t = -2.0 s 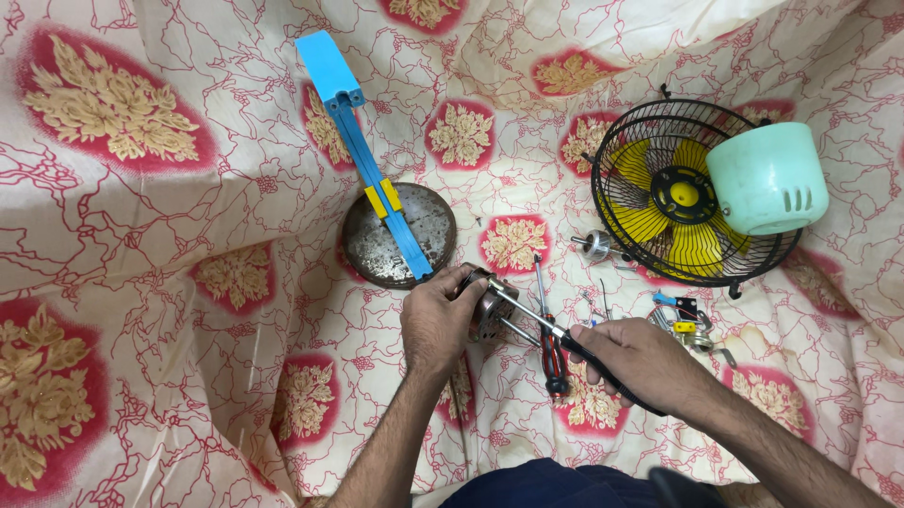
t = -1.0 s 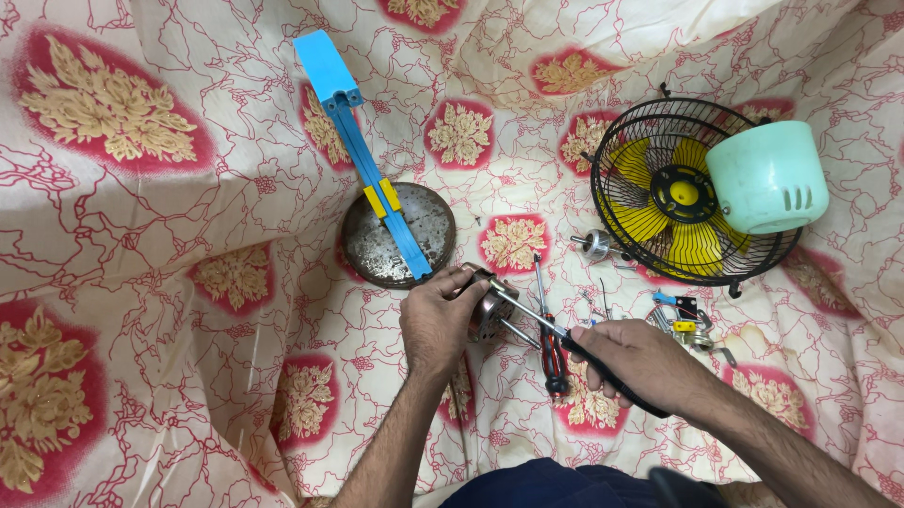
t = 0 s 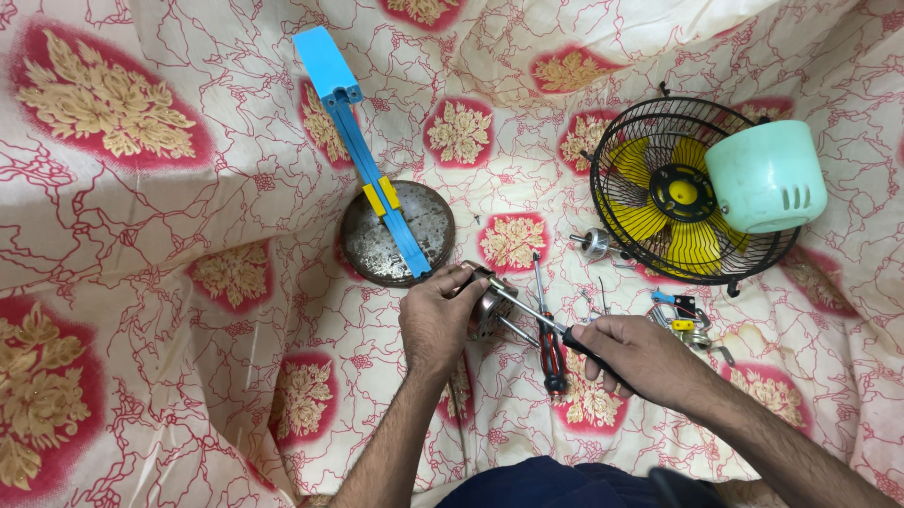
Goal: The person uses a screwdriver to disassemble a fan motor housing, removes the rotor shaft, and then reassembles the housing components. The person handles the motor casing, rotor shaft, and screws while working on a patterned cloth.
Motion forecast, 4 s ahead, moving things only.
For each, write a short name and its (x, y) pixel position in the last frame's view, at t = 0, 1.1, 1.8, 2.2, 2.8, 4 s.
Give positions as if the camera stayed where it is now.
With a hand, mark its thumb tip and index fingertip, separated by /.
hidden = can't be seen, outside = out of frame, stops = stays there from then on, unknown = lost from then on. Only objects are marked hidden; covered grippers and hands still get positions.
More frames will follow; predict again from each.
right hand: (574, 336)/(593, 359) (565, 353)/(586, 349) (566, 347)/(584, 352) stops

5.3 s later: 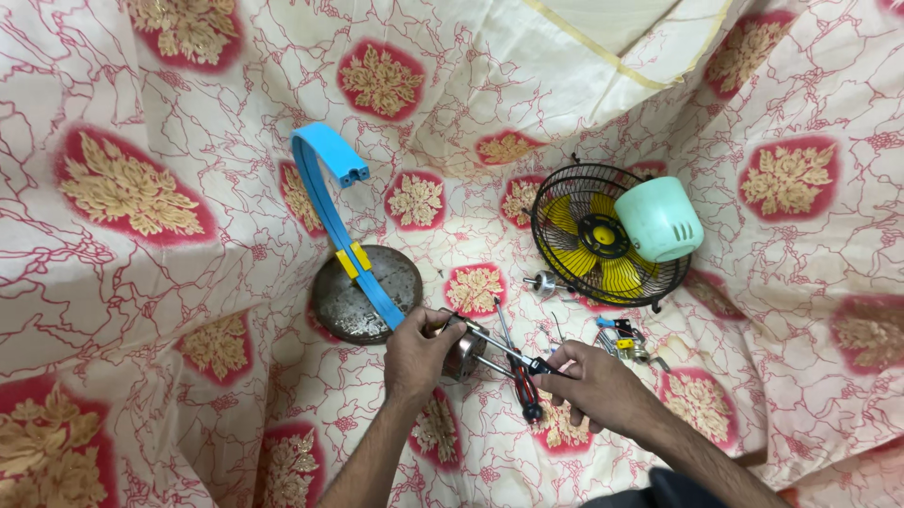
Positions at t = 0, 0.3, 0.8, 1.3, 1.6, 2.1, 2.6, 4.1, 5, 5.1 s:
black-handled screwdriver: (538, 367) (534, 364) (539, 365) (539, 357) (535, 352) (526, 348) (534, 353) (527, 372) (529, 377) (527, 381)
left hand: (461, 325)/(449, 324) (459, 325)/(447, 320) (461, 324)/(450, 320) (457, 318)/(449, 314) (453, 313)/(443, 310) (447, 312)/(440, 308) (454, 317)/(448, 317) stops
right hand: (537, 383)/(551, 379) (532, 379)/(548, 377) (533, 377)/(554, 377) (533, 372)/(551, 370) (528, 365)/(548, 366) (519, 362)/(540, 364) (530, 366)/(545, 366) (526, 382)/(536, 396) (526, 392)/(539, 392) (526, 392)/(539, 399)

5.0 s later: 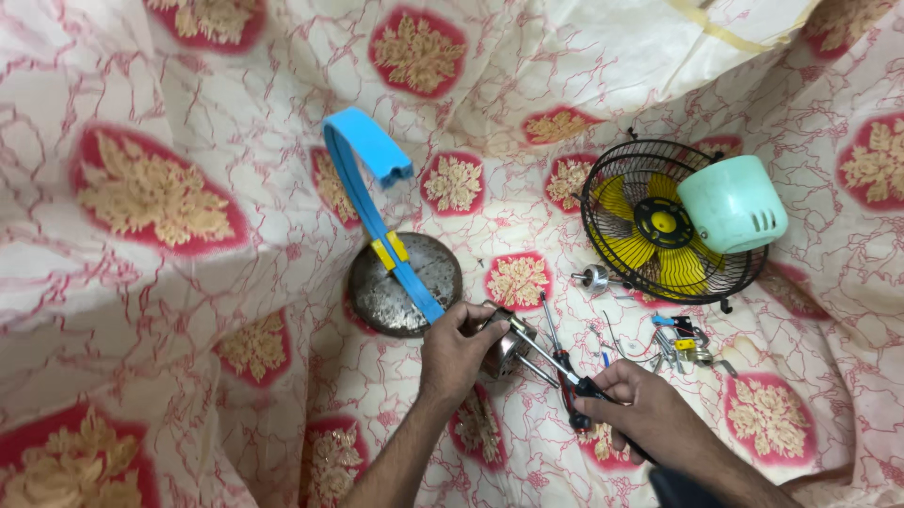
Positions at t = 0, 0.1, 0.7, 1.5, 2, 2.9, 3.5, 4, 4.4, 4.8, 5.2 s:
black-handled screwdriver: (583, 387) (580, 390) (578, 384) (576, 383) (584, 366) (596, 384) (589, 388) (590, 385) (592, 384) stops
metal fan motor housing with shaft: (500, 349) (502, 350) (501, 348) (501, 346) (512, 325) stops
left hand: (503, 324)/(493, 318) (504, 324)/(495, 316) (497, 323)/(490, 315) (499, 321)/(488, 312) (527, 345)/(491, 304) (540, 350)/(519, 297) (541, 349)/(513, 297) (541, 349)/(512, 299) (538, 349)/(513, 299) stops
right hand: (580, 403)/(593, 402) (580, 403)/(593, 410) (586, 385)/(589, 410) (572, 400)/(585, 396) (581, 379)/(594, 389) (590, 399)/(603, 399) (585, 403)/(594, 405) (590, 396)/(595, 404) (591, 397)/(597, 402) (596, 388)/(593, 399) (603, 378)/(602, 405)

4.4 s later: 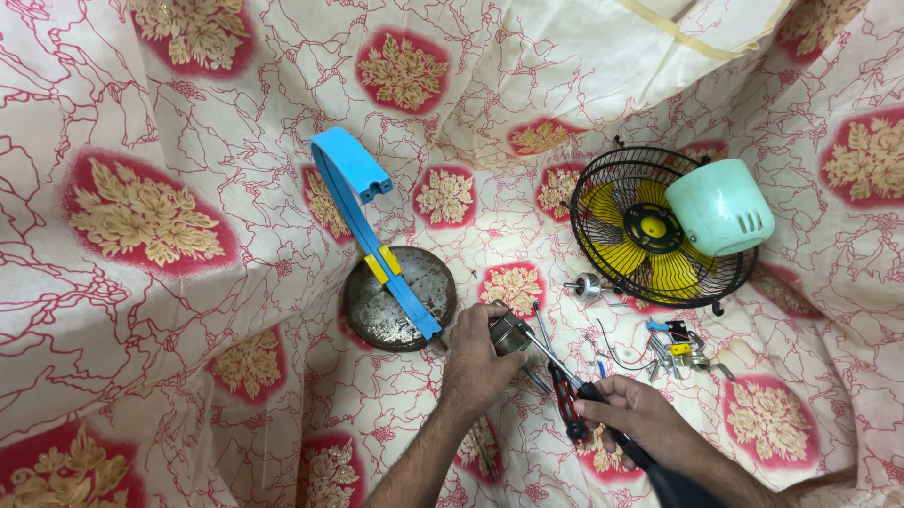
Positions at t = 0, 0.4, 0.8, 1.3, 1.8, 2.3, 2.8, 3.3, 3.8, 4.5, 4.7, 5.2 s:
right hand: (585, 403)/(592, 409) (588, 394)/(587, 406) (593, 384)/(596, 411) (600, 379)/(601, 409) (588, 393)/(604, 412) (590, 386)/(601, 415) (593, 385)/(599, 417) (589, 391)/(596, 418) (585, 399)/(597, 405) (590, 387)/(593, 413) (584, 405)/(593, 402) (585, 390)/(595, 405)

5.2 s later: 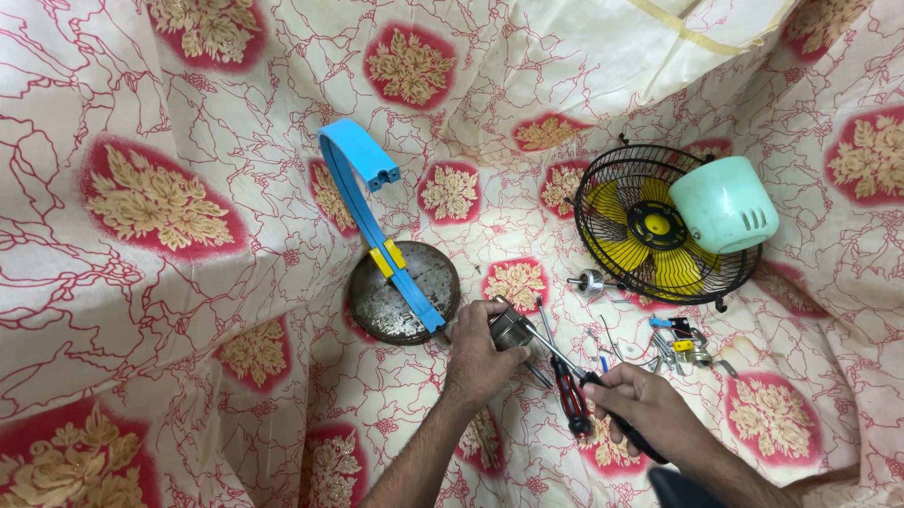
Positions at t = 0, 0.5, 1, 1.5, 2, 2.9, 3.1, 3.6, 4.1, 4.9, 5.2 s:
black-handled screwdriver: (589, 382) (589, 382) (586, 383) (580, 375) (578, 373) stops
left hand: (529, 354)/(499, 306) (528, 354)/(498, 306) (520, 360)/(508, 300) (512, 353)/(498, 293) (512, 350)/(496, 294) (507, 352)/(492, 294) (509, 350)/(493, 292) stops
right hand: (589, 385)/(598, 401) (591, 388)/(602, 414) (585, 384)/(581, 415) (577, 376)/(592, 404) (564, 380)/(584, 406) (569, 369)/(581, 388) (568, 363)/(569, 398) (566, 378)/(586, 389) (569, 365)/(572, 394) (563, 360)/(569, 388) (578, 350)/(568, 390)

